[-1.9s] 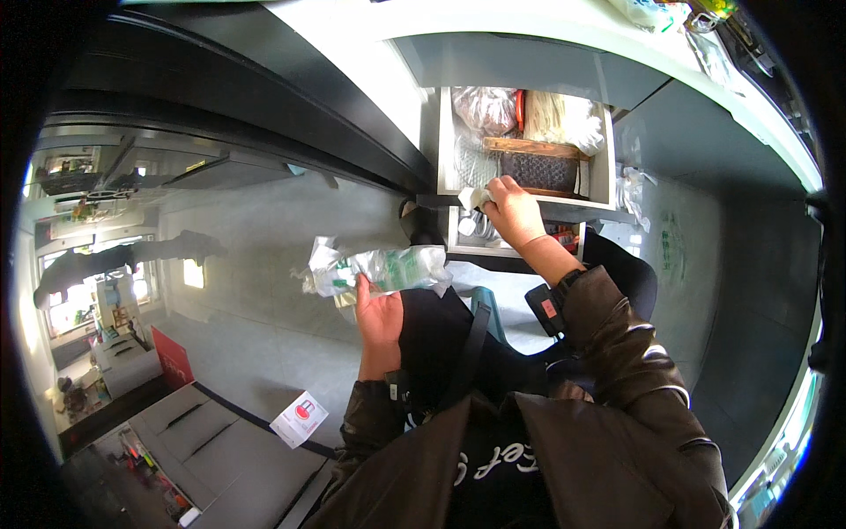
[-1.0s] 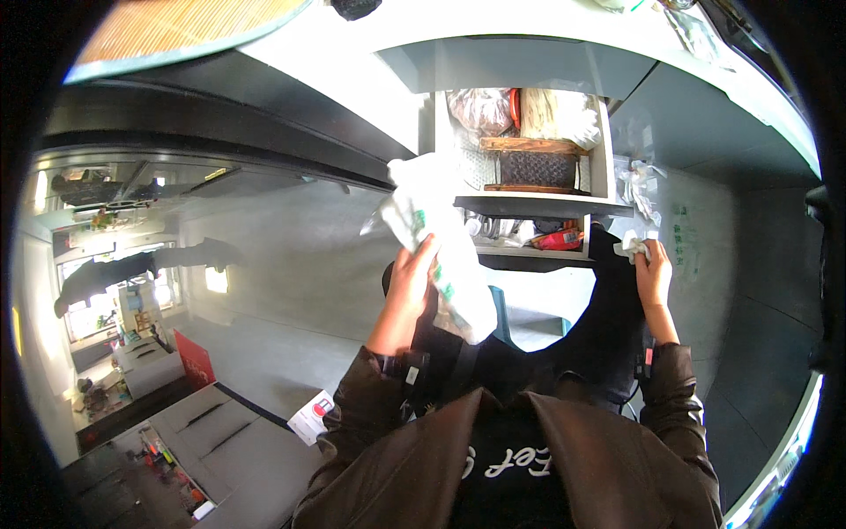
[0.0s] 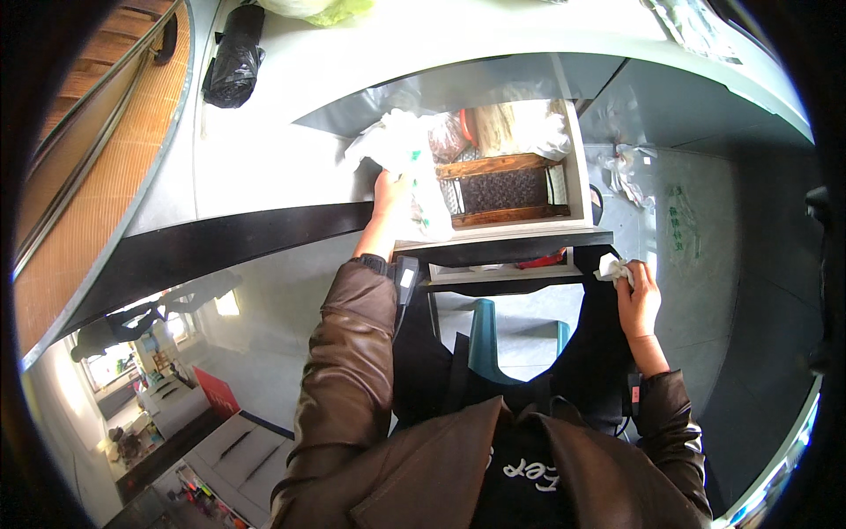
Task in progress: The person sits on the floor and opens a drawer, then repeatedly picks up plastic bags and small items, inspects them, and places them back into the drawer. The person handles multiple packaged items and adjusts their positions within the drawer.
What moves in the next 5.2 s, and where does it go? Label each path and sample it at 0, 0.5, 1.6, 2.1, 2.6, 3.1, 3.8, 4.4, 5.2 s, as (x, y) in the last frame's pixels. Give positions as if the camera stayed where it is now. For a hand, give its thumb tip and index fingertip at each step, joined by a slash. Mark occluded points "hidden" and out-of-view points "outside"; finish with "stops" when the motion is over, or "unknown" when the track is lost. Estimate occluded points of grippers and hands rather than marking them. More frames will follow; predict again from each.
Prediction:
white plastic bag pack with green print: (412, 172) (410, 192) (478, 221) (416, 191) (438, 184) (435, 189) (436, 195) (436, 195) hidden
gray-fronted drawer with wicker basket: (492, 183) (492, 183) (492, 183) (492, 183) (492, 183) (492, 183) (488, 183) (473, 126) (471, 116)
left hand: (413, 170)/(415, 166) (420, 208)/(424, 194) (470, 250)/(471, 252) (410, 189)/(389, 183) (445, 194)/(437, 196) (442, 220)/(439, 202) (479, 267)/(463, 224) (453, 181)/(427, 142) (395, 298)/(380, 282)
right hand: (625, 278)/(629, 268) (627, 278)/(621, 255) (619, 274)/(618, 264) (621, 275)/(619, 265) (627, 275)/(623, 266) (625, 272)/(623, 262) (619, 270)/(618, 261) (619, 268)/(618, 258) (623, 260)/(623, 252)

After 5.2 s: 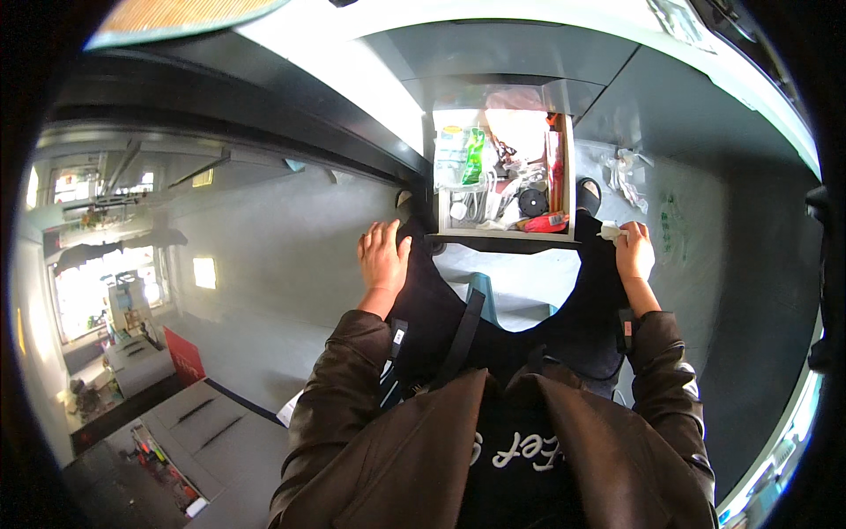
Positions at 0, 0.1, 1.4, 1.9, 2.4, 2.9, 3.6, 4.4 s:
crumpled white tissue: (612, 233) (610, 233) (498, 219) (535, 222) (552, 274) (548, 289) (528, 295) (511, 330)
clear packaging bag with green header: (461, 156) (461, 156) (461, 156) (484, 182) (495, 269) (487, 271) (497, 283) (490, 285)
left hand: (408, 239)/(396, 222) (409, 240)/(398, 225) (410, 235)/(407, 228) (418, 230)/(411, 230) (432, 240)/(451, 226) (467, 279)/(479, 270) (472, 295)/(477, 265) (469, 295)/(479, 277)
right hand: (623, 234)/(623, 228) (622, 234)/(623, 228) (498, 203)/(500, 198) (529, 203)/(524, 200) (545, 273)/(538, 265) (548, 280)/(539, 237) (522, 299)/(522, 281) (503, 323)/(486, 304)

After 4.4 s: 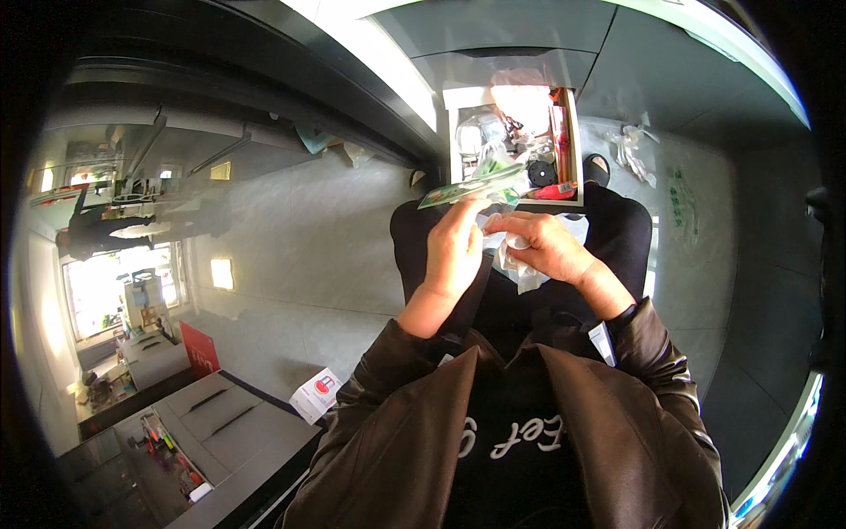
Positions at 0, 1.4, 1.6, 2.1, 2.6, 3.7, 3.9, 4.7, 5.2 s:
crumpled white tissue: (518, 258) (555, 220) (548, 205) (505, 196) (500, 196) (614, 201) (610, 207) (574, 224) (571, 232)
clear packaging bag with green header: (492, 205) (408, 174) (411, 173) (407, 175) (405, 178) (426, 168) (447, 171) (467, 187) (461, 178)
white power strip with coiled cord: (483, 168) (483, 168) (483, 168) (483, 168) (487, 170) (556, 164) (552, 171) (525, 190) (521, 205)
left hand: (474, 224)/(483, 203) (424, 207)/(404, 176) (427, 206)/(408, 177) (418, 205)/(404, 180) (415, 209)/(405, 184) (442, 197)/(428, 164) (468, 201)/(458, 168) (494, 216)/(488, 191) (481, 212)/(479, 183)
right hand: (510, 252)/(491, 230) (547, 204)/(545, 199) (540, 192)/(536, 185) (496, 175)/(506, 170) (489, 173)/(509, 166) (621, 158)/(608, 145) (622, 163)/(605, 153) (578, 199)/(572, 165) (567, 207)/(560, 176)

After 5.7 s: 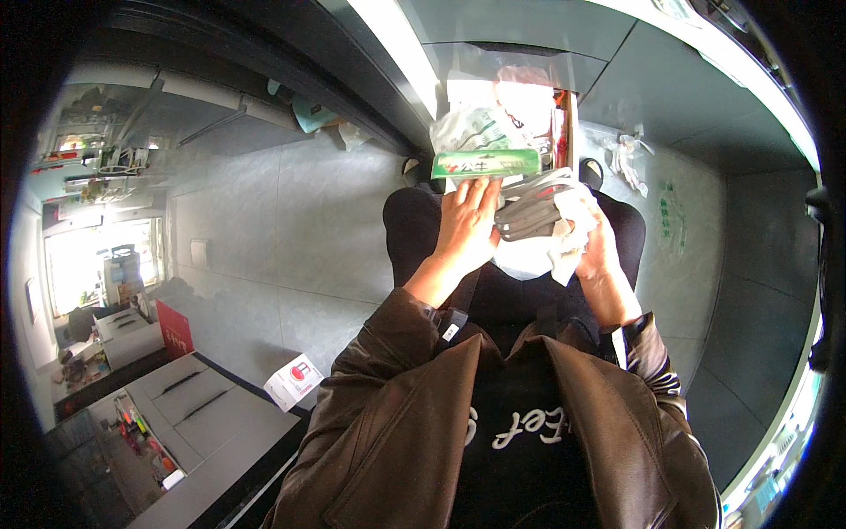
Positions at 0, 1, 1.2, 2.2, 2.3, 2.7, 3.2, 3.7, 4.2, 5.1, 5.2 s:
crumpled white tissue: (568, 241) (549, 252) (553, 253) (561, 248) (558, 260) (570, 233) (569, 248) (568, 264) (566, 280) (575, 306) (576, 308)
clear packaging bag with green header: (481, 148) (474, 154) (472, 148) (539, 226) (537, 226) (515, 184) (508, 153) (506, 146) (494, 179) (502, 202) (504, 209)
white power strip with coiled cord: (531, 208) (523, 201) (525, 194) (520, 195) (522, 196) (538, 212) (531, 220) (524, 230) (537, 229) (539, 275) (541, 279)
left hand: (490, 226)/(496, 183) (523, 237)/(495, 185) (523, 233)/(499, 183) (507, 228)/(513, 216) (514, 228)/(519, 212) (522, 246)/(522, 201) (515, 250)/(524, 197) (523, 248)/(522, 187) (504, 222)/(515, 203) (502, 242)/(524, 223) (502, 253)/(526, 231)
right hand: (573, 196)/(564, 183) (559, 188)/(540, 196) (554, 192)/(536, 194) (538, 249)/(557, 191) (523, 251)/(554, 183) (535, 263)/(545, 181) (527, 249)/(545, 190) (534, 254)/(541, 206) (539, 264)/(547, 192) (537, 251)/(523, 240) (535, 250)/(521, 247)

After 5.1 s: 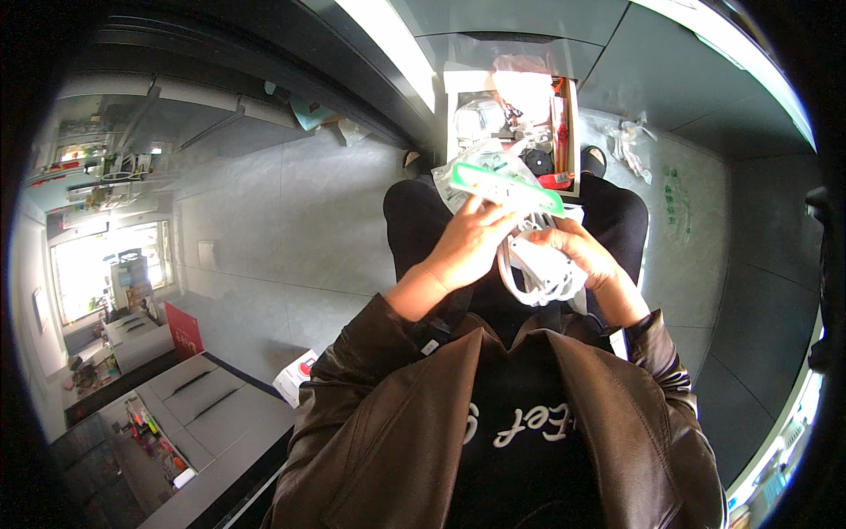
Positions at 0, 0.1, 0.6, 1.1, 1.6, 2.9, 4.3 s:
crumpled white tissue: (578, 294) (579, 295) (579, 303) (584, 315) (586, 298) (569, 295) (593, 280)
clear packaging bag with green header: (500, 189) (502, 197) (507, 218) (525, 239) (543, 230) (548, 227) (554, 238)
white power strip with coiled cord: (539, 262) (542, 266) (545, 275) (546, 284) (530, 239) (547, 241) (557, 251)
left hand: (501, 230)/(523, 210) (502, 241)/(526, 218) (496, 267)/(529, 233) (513, 297)/(540, 261) (535, 270)/(533, 213) (550, 259)/(548, 231) (534, 266)/(536, 266)
right hand: (537, 238)/(523, 227) (535, 237)/(522, 234) (560, 251)/(549, 244) (562, 279)/(558, 265) (566, 261)/(568, 262) (564, 255)/(568, 257) (563, 259)/(551, 213)

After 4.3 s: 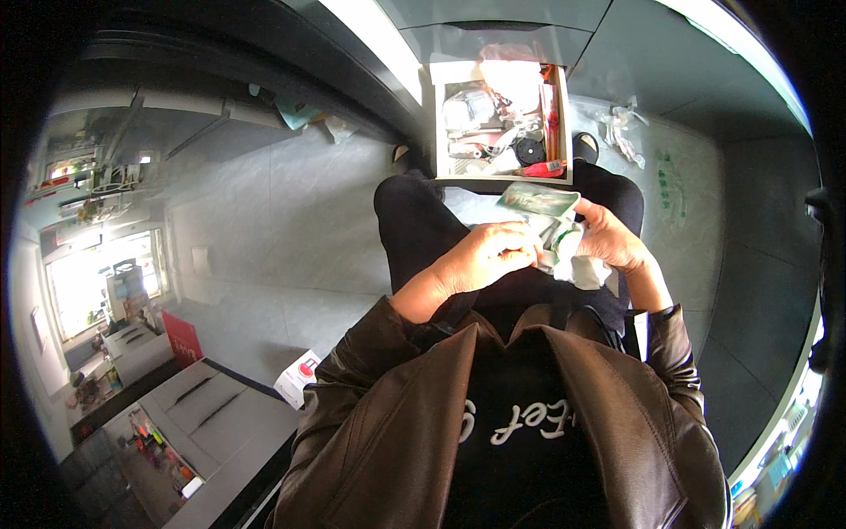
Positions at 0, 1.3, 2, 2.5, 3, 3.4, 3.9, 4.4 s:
crumpled white tissue: (591, 271) (570, 218) (510, 188) (509, 174) (586, 161) (597, 185) (636, 158) (547, 125)
gray-fronted drawer with wicker basket: (497, 41) (497, 41) (497, 41) (497, 41) (497, 41) (492, 39) (498, 58) (504, 101)
clear packaging bag with green header: (549, 227) (514, 233) stops
folded bundle of white plastic bags: (501, 163) (501, 163) (501, 163) (480, 153) (565, 100) (589, 128) (632, 104) (507, 94)
left hand: (530, 260)/(532, 260) (422, 190)/(410, 178) (405, 183)/(398, 178) (402, 181)/(396, 177) (456, 97)/(448, 82) (476, 30)/(475, 39) (462, 65)/(473, 76) (475, 149)/(485, 163)
right hand: (559, 251)/(545, 204) (564, 188)/(561, 189) (509, 179)/(499, 170) (509, 165)/(506, 163) (582, 123)/(579, 115) (600, 157)/(598, 148) (644, 135)/(643, 122) (529, 97)/(528, 92)

